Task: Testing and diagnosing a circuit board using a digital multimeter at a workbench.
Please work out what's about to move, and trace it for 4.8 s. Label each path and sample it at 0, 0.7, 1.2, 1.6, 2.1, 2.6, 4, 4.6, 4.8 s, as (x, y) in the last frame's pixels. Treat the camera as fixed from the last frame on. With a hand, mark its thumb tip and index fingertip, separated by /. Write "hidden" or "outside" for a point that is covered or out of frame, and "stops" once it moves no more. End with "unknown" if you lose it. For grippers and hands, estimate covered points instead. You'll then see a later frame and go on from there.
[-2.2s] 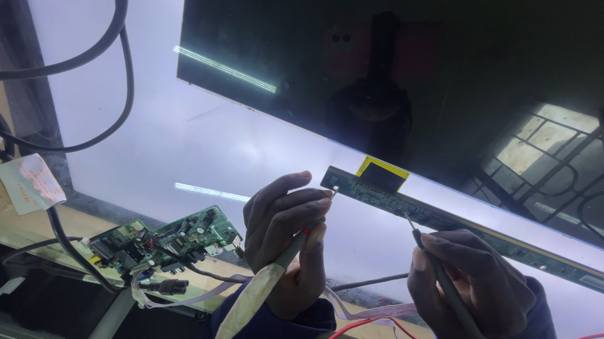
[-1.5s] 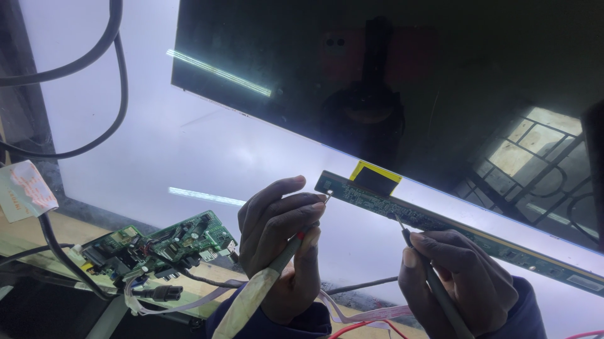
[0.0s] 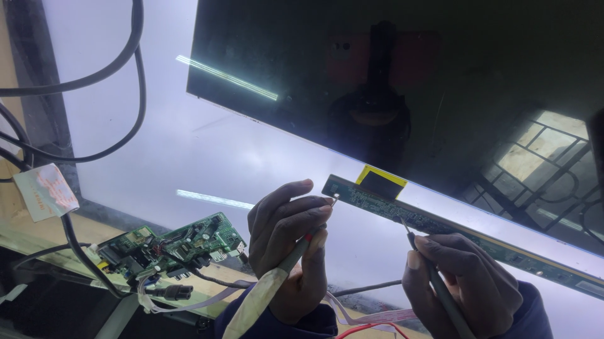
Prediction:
black multimeter probe: (438, 284) (436, 281) (420, 281) (417, 281) (418, 279) (422, 281) (417, 281) stops
right hand: (416, 244)/(424, 249) (415, 248)/(420, 247) (399, 247)/(407, 246) (392, 252)/(403, 250) (396, 247)/(404, 242) (400, 248)/(409, 244) (397, 248)/(403, 245) (396, 249)/(404, 246) (395, 253)/(403, 244)

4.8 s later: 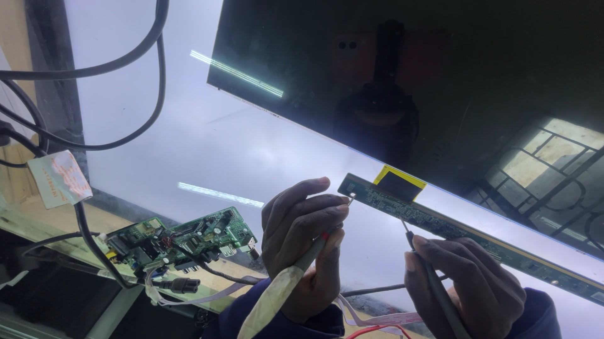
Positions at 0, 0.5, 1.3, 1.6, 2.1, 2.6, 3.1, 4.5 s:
black multimeter probe: (433, 282) (434, 281) (431, 278) (430, 277) (429, 277) (411, 289) (393, 249) (391, 250)
red multimeter probe with taped handle: (297, 267) (299, 270) (297, 267) (296, 268) (297, 268) (300, 260) (320, 237) (320, 233)
left hand: (335, 226)/(345, 217) (336, 228)/(346, 219) (332, 228)/(341, 217) (331, 227)/(341, 217) (330, 227)/(340, 218) (334, 217)/(343, 210) (338, 215)/(345, 205) (338, 216)/(344, 205)
right hand: (411, 253)/(420, 244) (417, 247)/(422, 245) (414, 246)/(419, 245) (412, 247)/(417, 244) (413, 245)/(417, 244) (398, 304)/(410, 268) (383, 241)/(395, 231) (381, 246)/(394, 235)

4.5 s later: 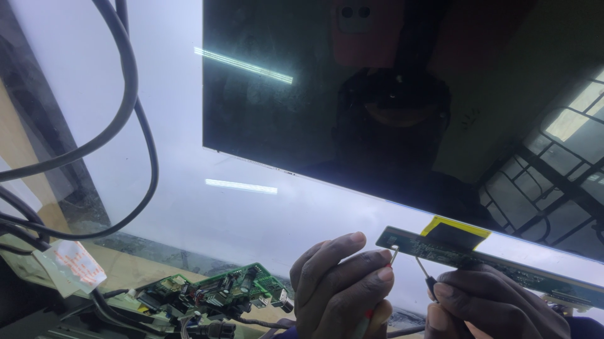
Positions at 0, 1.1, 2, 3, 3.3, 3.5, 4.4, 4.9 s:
black multimeter probe: (445, 303) (446, 307) (452, 304) (457, 325) (462, 336) outside outside outside
red multimeter probe with taped handle: (363, 323) (363, 324) (363, 325) outside outside outside outside outside
left hand: (384, 302)/(387, 275) (383, 301)/(387, 276) (385, 301)/(389, 277) (379, 310)/(388, 291) (380, 313)/(389, 292) (380, 308)/(391, 289) (386, 307)/(394, 286) (384, 308)/(393, 283)
right hand: (432, 296)/(448, 286) (435, 294)/(447, 290) (440, 284)/(451, 277) (434, 281)/(442, 293) (440, 303)/(452, 308) outside outside (453, 337)/outside

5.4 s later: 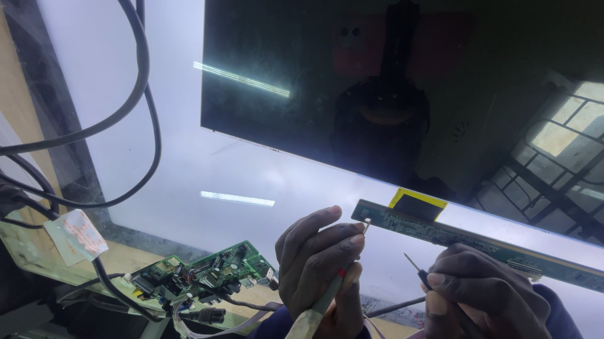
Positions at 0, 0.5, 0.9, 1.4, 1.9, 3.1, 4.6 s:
black multimeter probe: (447, 302) (443, 295) (439, 282) (436, 283) (446, 285) (446, 293) (448, 296)
red multimeter probe with taped handle: (323, 302) (323, 301) (323, 302) (323, 301) (331, 281) (330, 292) (328, 298)
left hand: (351, 262)/(361, 246) (352, 256)/(359, 243) (352, 256)/(360, 241) (350, 257)/(359, 244) (351, 258)/(347, 239) (353, 265)/(356, 246) (353, 262)/(360, 246)
right hand: (429, 288)/(436, 284) (425, 267)/(435, 272) (418, 255)/(428, 250) (416, 250)/(426, 255) (423, 253)/(433, 263) (425, 254)/(431, 259) (428, 254)/(434, 262)

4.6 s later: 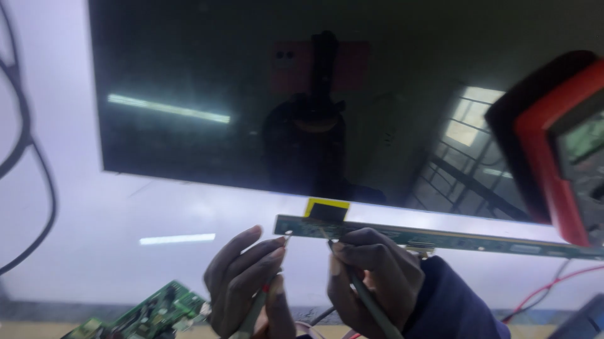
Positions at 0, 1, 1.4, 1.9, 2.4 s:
red multimeter probe with taped handle: (254, 310) (248, 323) (246, 322) (248, 321) (251, 316)
right hand: (337, 249)/(342, 256) (338, 252)/(340, 257) (338, 253)/(344, 262) (337, 252)/(343, 261) (344, 266)/(349, 273)

